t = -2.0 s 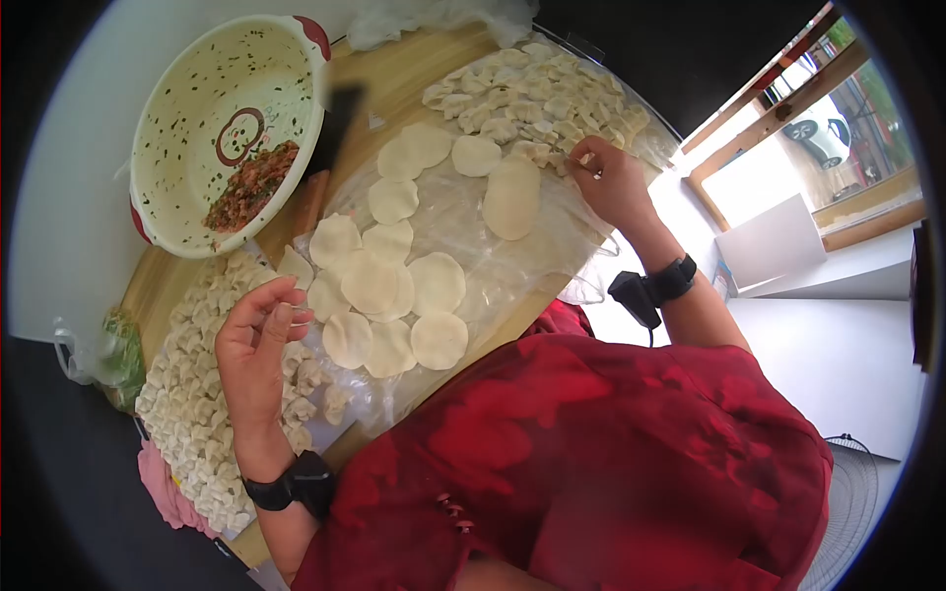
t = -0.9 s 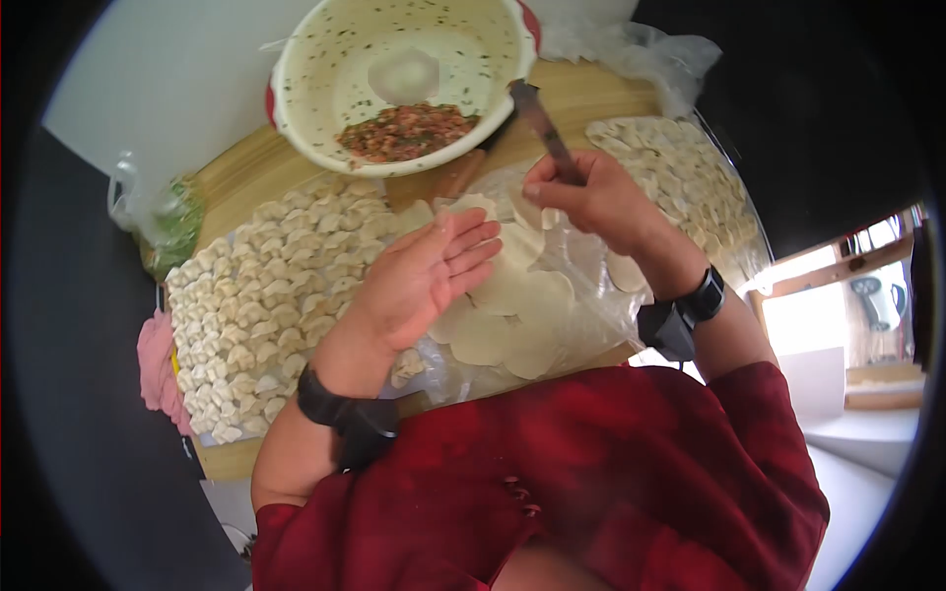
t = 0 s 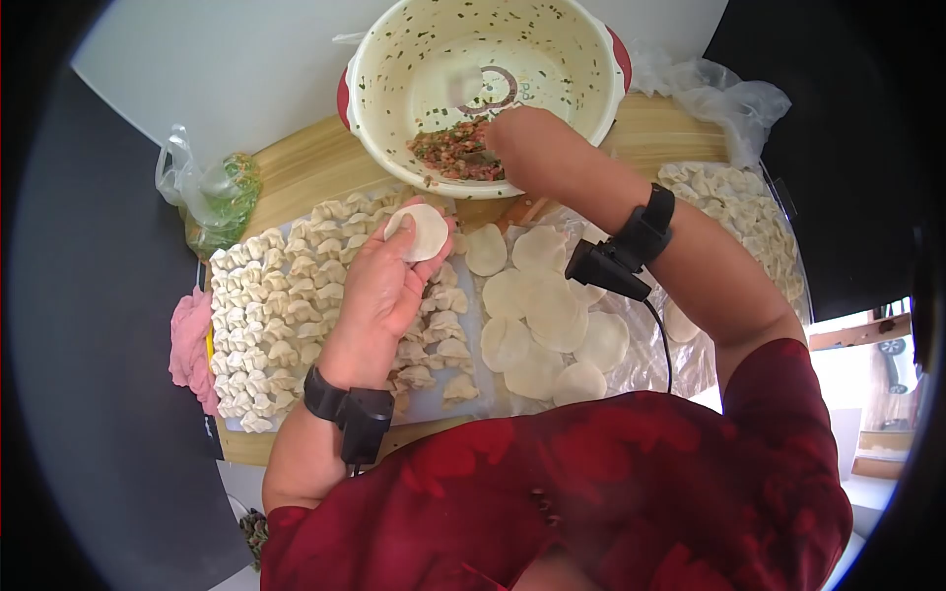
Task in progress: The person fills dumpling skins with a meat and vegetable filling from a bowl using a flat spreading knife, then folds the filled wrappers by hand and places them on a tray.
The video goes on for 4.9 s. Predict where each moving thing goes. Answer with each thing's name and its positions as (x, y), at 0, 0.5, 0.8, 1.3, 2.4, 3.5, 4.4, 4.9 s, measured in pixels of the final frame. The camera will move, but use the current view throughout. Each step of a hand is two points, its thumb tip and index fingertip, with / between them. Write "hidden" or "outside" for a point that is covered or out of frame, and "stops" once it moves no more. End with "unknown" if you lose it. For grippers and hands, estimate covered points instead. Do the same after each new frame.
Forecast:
flat metal spreading knife: (481, 154) (474, 165) (450, 181) (436, 204) (500, 204) (511, 131) (482, 196) (505, 190)
round dumpling wrapper: (417, 232) (418, 207) (416, 204) (408, 220) (450, 197) (480, 213) (481, 221) (501, 215)
left hand: (405, 218)/(424, 205) (391, 193)/(415, 186) (385, 191)/(412, 181) (373, 205)/(403, 193) (401, 180)/(440, 166) (459, 204)/(480, 192) (474, 229)/(470, 213) (493, 224)/(488, 216)
right hand: (506, 154)/(506, 154) (502, 160)/(495, 160) (502, 198)/(484, 186) (516, 231)/(468, 204) (520, 225)/(514, 201) (520, 176)/(508, 186) (499, 225)/(508, 218) (526, 216)/(533, 216)

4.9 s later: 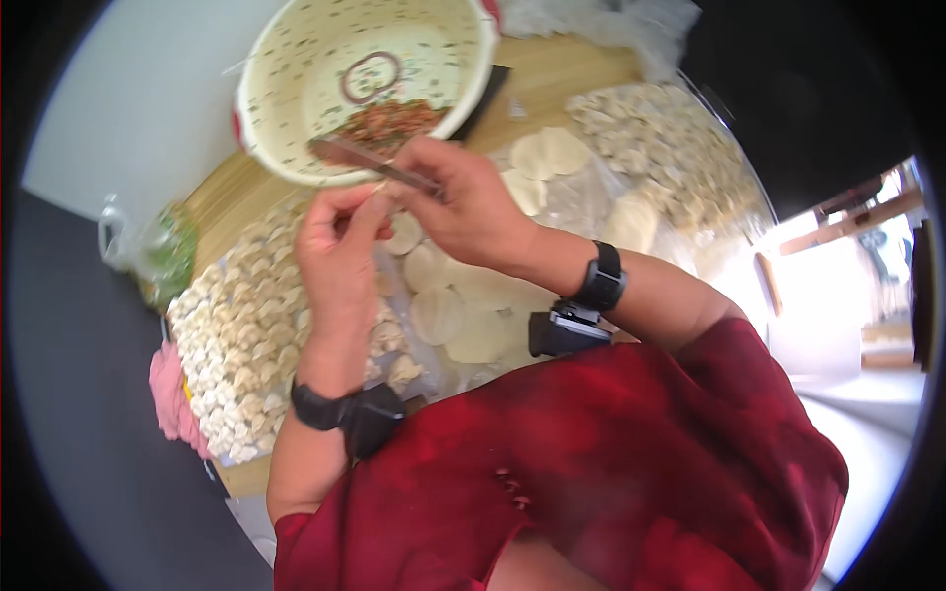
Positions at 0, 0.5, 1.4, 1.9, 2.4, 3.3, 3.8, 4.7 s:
flat metal spreading knife: (377, 164) (656, 141) (639, 126) (601, 161) (591, 120) (468, 142) (383, 116) hidden
round dumpling wrapper: (383, 189) (652, 174) (638, 167) (605, 179) (605, 179) hidden hidden hidden
round dumpling wrapper: (563, 151) (563, 151) (563, 151) (563, 151) (563, 151) (487, 226) (353, 242) (357, 229)
left hand: (378, 200)/(372, 194) (374, 247)/(380, 223) (380, 269)/(384, 251) (380, 277)/(386, 259) (387, 273)/(393, 258) (441, 217)/(475, 216) (345, 222)/(347, 206) (320, 220)/(344, 210)
right hand: (404, 183)/(412, 180) (651, 168)/(653, 164) (641, 152)/(644, 149) (621, 182)/(624, 169) (609, 148)/(616, 144) (474, 208)/(481, 191) (424, 102)/(426, 103) (404, 132)/(407, 134)

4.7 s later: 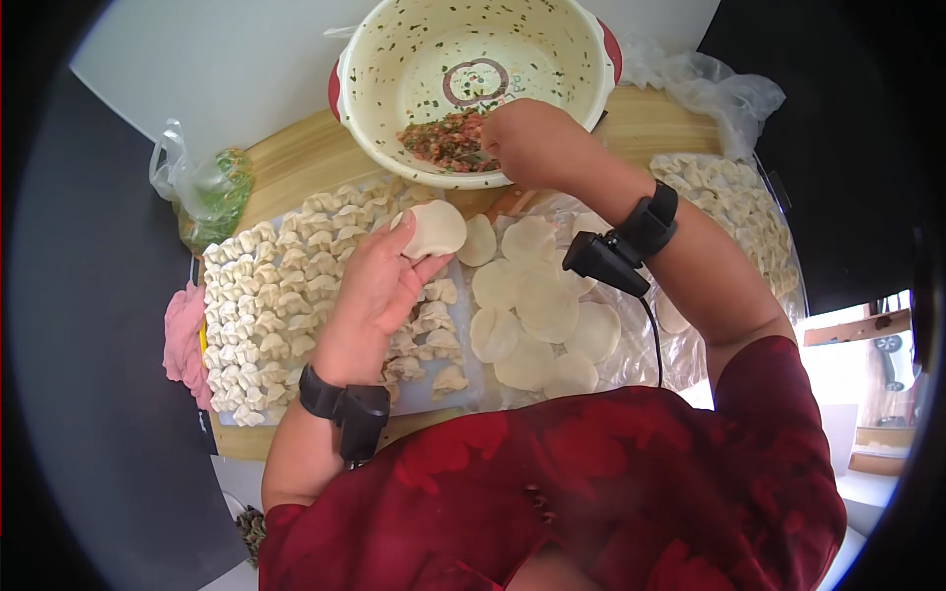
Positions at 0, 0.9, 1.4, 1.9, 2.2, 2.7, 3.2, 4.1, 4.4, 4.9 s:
flat metal spreading knife: hidden (488, 152) (475, 193) (467, 224) (495, 137) (505, 159) (474, 201) (487, 256) (468, 238) (501, 172)
round dumpling wrapper: (433, 229) (456, 208) (447, 205) (439, 221) (443, 225) (450, 213) (441, 214) (449, 225) (454, 234) (465, 234)
left hand: (409, 212)/(432, 209) (428, 195)/(451, 186) (410, 192)/(440, 184) (395, 209)/(431, 202) (405, 210)/(436, 206) (413, 197)/(441, 190) (400, 202)/(431, 194) (385, 226)/(439, 205) (393, 228)/(445, 208) (452, 246)/(460, 207)
right hand: (509, 150)/(512, 153) (530, 148)/(526, 149) (533, 203)/(506, 188) (543, 227)/(506, 215) (542, 124)/(517, 120) (539, 154)/(525, 151) (548, 216)/(510, 199) (486, 269)/(480, 245) (492, 268)/(487, 244) (490, 231)/(496, 235)

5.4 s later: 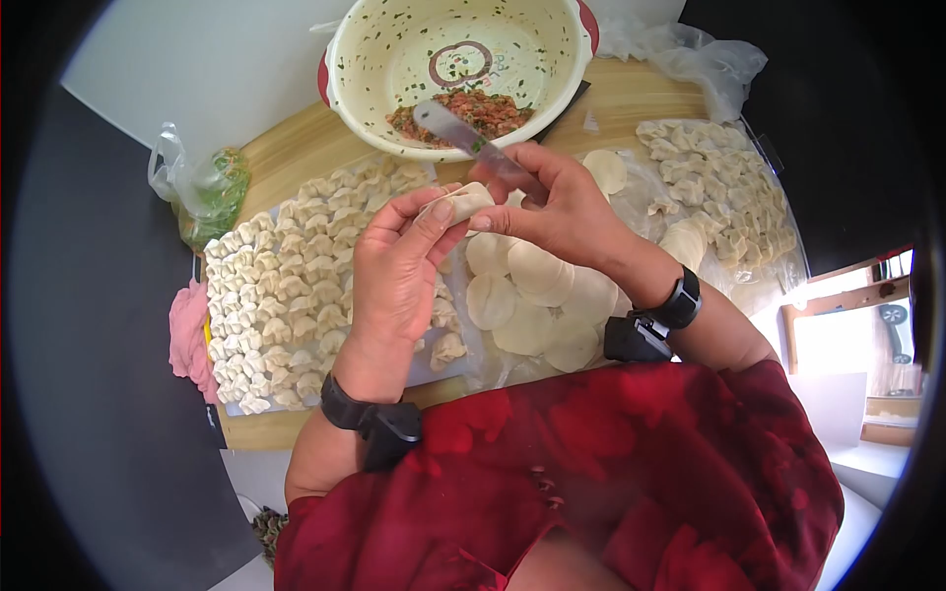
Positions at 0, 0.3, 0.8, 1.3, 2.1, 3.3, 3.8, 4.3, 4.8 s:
flat metal spreading knife: (479, 149) (479, 163) (462, 190) (482, 168) (645, 165) (627, 175) (598, 146) (604, 147) (530, 196)
round dumpling wrapper: (460, 205) (464, 208) (465, 210) (488, 200) (665, 185) hidden hidden hidden hidden
round dumpling wrapper: (605, 171) (605, 171) (605, 171) (605, 171) (605, 171) (605, 171) (605, 171) (605, 172) (534, 217)
left hand: (439, 207)/(438, 190) (447, 214)/(442, 198) (457, 220)/(453, 203) (481, 209)/(479, 199) (470, 241)/(475, 223) unknown
right hand: (477, 212)/(483, 174) (486, 211)/(492, 191) (479, 215)/(482, 202) (503, 206)/(515, 204) (667, 185)/(663, 175) (651, 183)/(643, 169) (624, 162)/(619, 145) (619, 155)/(616, 145) (547, 214)/(547, 194)

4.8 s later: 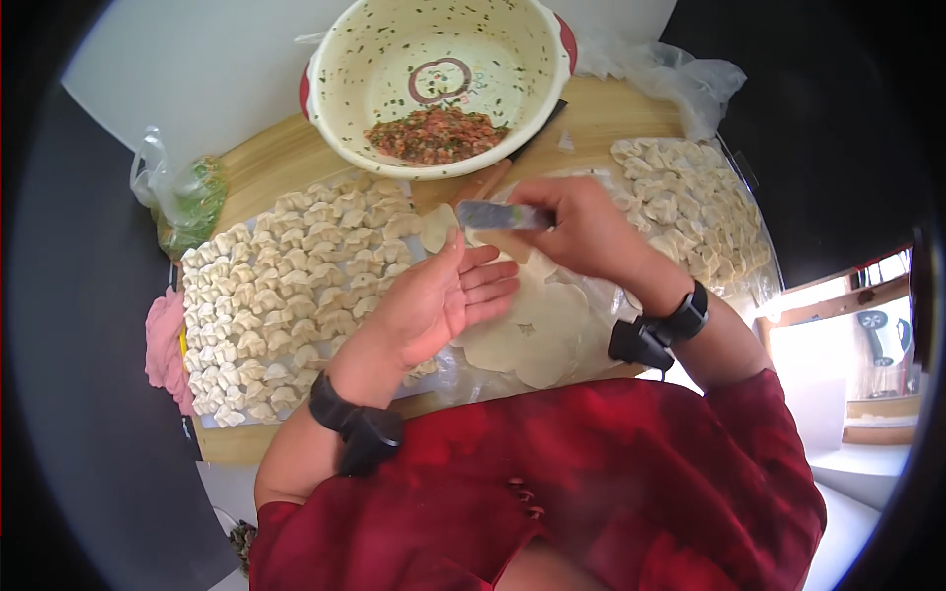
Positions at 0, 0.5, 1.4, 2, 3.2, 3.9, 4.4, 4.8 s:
flat metal spreading knife: (503, 216) (432, 119) (431, 143) (447, 150) (419, 171) (415, 191) (447, 162) (419, 189)
round dumpling wrapper: (506, 236) (412, 224) (398, 199) (400, 193) (394, 192) (396, 202) (382, 198) (373, 199)
left hand: (459, 236)/(496, 247) (392, 211)/(415, 207) (374, 191)/(395, 184) (374, 183)/(394, 174) (361, 189)/(388, 178) (350, 191)/(388, 178) (334, 194)/(373, 178) (322, 200)/(367, 181)
right hand: (519, 233)/(519, 214) (474, 111)/(469, 106) (460, 128)/(456, 132) (485, 143)/(470, 141) (481, 196)/(450, 166) (463, 201)/(448, 196) (497, 192)/(485, 174) (490, 211)/(447, 187)

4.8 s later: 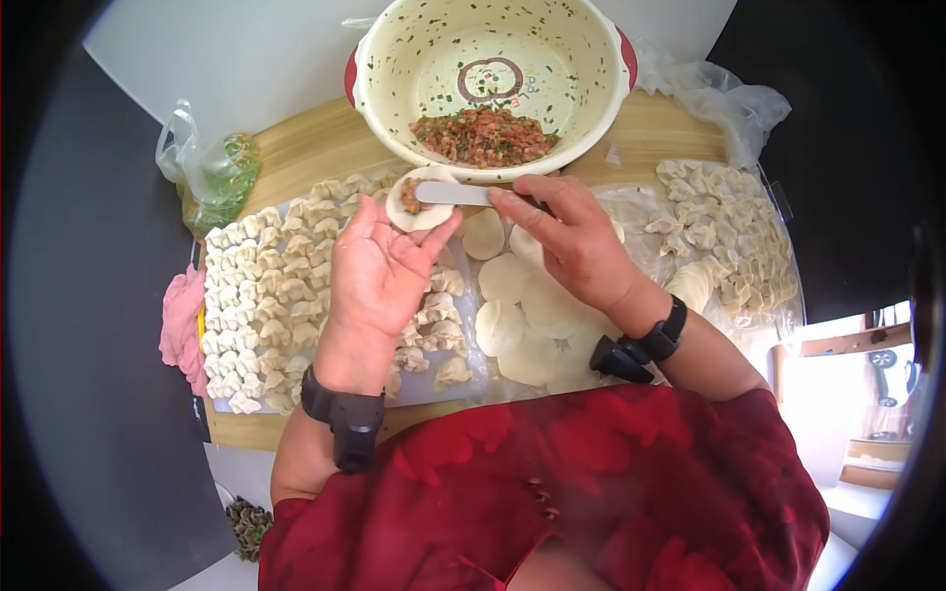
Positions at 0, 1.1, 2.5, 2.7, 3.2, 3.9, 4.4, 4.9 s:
flat metal spreading knife: (473, 195) (490, 175) (489, 227) (499, 283) (506, 181) (521, 171) (496, 213) (537, 184)
round dumpling wrapper: (421, 199) (450, 203) (440, 228) (454, 230) (468, 231) (483, 236) (494, 240) (532, 230)
left hand: (366, 195)/(415, 179) (404, 190)/(440, 180) (396, 214)/(439, 203) (399, 216)/(451, 200) (427, 222)/(474, 200) (457, 227)/(464, 214) (482, 243)/(481, 229) (511, 230)/(507, 214)
right hand: (542, 224)/(503, 197) (550, 185)/(527, 172) (558, 243)/(526, 222) (528, 268)/(506, 247) (490, 230)/(500, 228) (501, 242)/(511, 225) (511, 243)/(516, 233) (547, 228)/(550, 215)

